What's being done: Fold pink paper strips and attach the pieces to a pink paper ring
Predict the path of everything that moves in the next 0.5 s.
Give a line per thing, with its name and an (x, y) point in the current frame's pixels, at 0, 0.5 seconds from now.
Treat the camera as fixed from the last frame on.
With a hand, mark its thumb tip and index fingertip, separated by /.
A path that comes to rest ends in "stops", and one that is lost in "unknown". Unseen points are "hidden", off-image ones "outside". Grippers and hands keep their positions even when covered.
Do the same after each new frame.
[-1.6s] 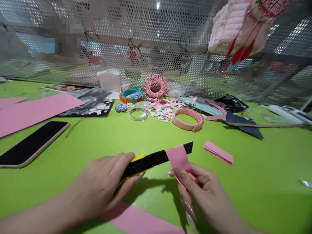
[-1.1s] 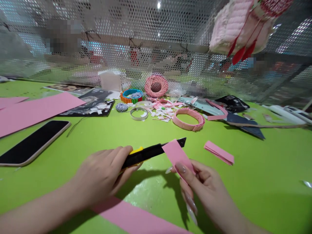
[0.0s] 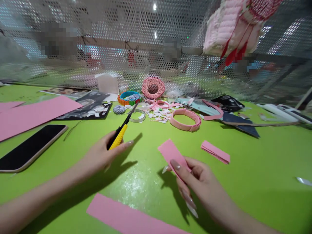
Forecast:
yellow and black utility knife: (120, 133) (159, 136)
short folded pink paper: (173, 155) (171, 164)
left hand: (131, 141)/(125, 143) (166, 156)/(164, 143)
right hand: (171, 163)/(166, 177) (166, 165)/(173, 180)

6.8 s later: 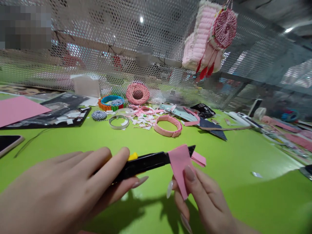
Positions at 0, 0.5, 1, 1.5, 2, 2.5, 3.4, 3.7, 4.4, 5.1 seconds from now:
yellow and black utility knife: hidden (143, 156) (99, 107) (129, 158) (119, 165) stops
short folded pink paper: (181, 168) (179, 165) (174, 168) (167, 156) (153, 142) (157, 135) (156, 131) (156, 133) (159, 143) (164, 153)
right hand: (181, 170)/(165, 187) (178, 168)/(168, 189) (175, 170)/(166, 192) (164, 160)/(159, 171) (149, 143)/(153, 156) (156, 137)/(156, 146) (160, 136)/(158, 137) (159, 138)/(158, 141) (159, 143)/(158, 146) (162, 153)/(158, 150)

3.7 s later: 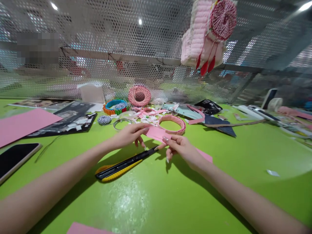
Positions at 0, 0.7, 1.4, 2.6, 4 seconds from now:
short folded pink paper: (157, 134) (162, 144) (167, 153) (167, 151) (199, 151)
left hand: (149, 131)/(154, 128) (156, 140)/(159, 140) (158, 158)/(158, 152) (166, 156)/(165, 142) (194, 153)/(195, 146)
right hand: (160, 139)/(160, 142) (160, 144)/(160, 147) (164, 154)/(162, 150) (169, 147)/(165, 145) (205, 128)/(203, 129)

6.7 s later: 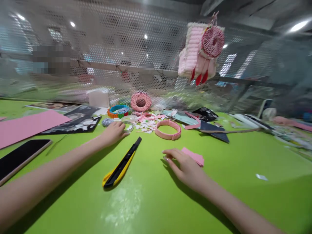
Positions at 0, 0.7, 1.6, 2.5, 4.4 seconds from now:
long pink paper strip: (56, 164) (22, 176) stops
thin tape roll: (127, 126) (160, 120) (140, 117) (135, 124) (120, 113)
left hand: (128, 133)/(125, 132) (161, 121)/(156, 123) (143, 107)/(142, 110) (134, 112)/(130, 112) (120, 105)/(123, 104)
right hand: (168, 159)/(162, 155) (174, 143)/(171, 141) (138, 117)/(142, 108) (136, 116)/(137, 115) (153, 134)/(152, 130)

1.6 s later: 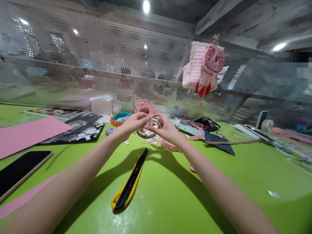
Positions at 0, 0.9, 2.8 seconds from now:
thin tape roll: (148, 128) (141, 135) (126, 123)
left hand: (153, 118)/(151, 121) (143, 123)/(139, 123) (127, 114)/(130, 114)
right hand: (146, 127)/(150, 118) (144, 126)/(144, 125) (159, 144)/(158, 139)

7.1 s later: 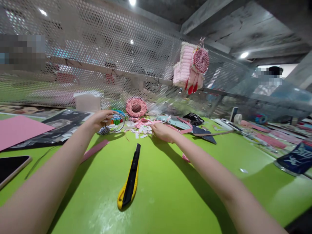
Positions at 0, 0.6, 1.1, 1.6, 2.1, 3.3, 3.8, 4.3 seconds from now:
thin tape roll: (115, 122) (120, 121) (147, 128) hidden hidden hidden hidden (162, 131)
pink paper ring: (171, 131) (170, 130) (185, 130) (191, 130) (189, 131) (181, 134) stops
left hand: (117, 110)/(119, 113) (126, 114)/(126, 114) (152, 126)/(151, 124) (170, 129)/(171, 126) (166, 125)/(165, 126) (150, 107)/(150, 110) (152, 106)/(153, 105) (172, 124)/(174, 126)
right hand: (150, 131)/(150, 129) (164, 130)/(163, 127) (185, 136)/(183, 129) (194, 140)/(195, 132) (193, 141)/(192, 134) (154, 138)/(152, 134) (153, 140)/(151, 137) (170, 129)/(170, 116)

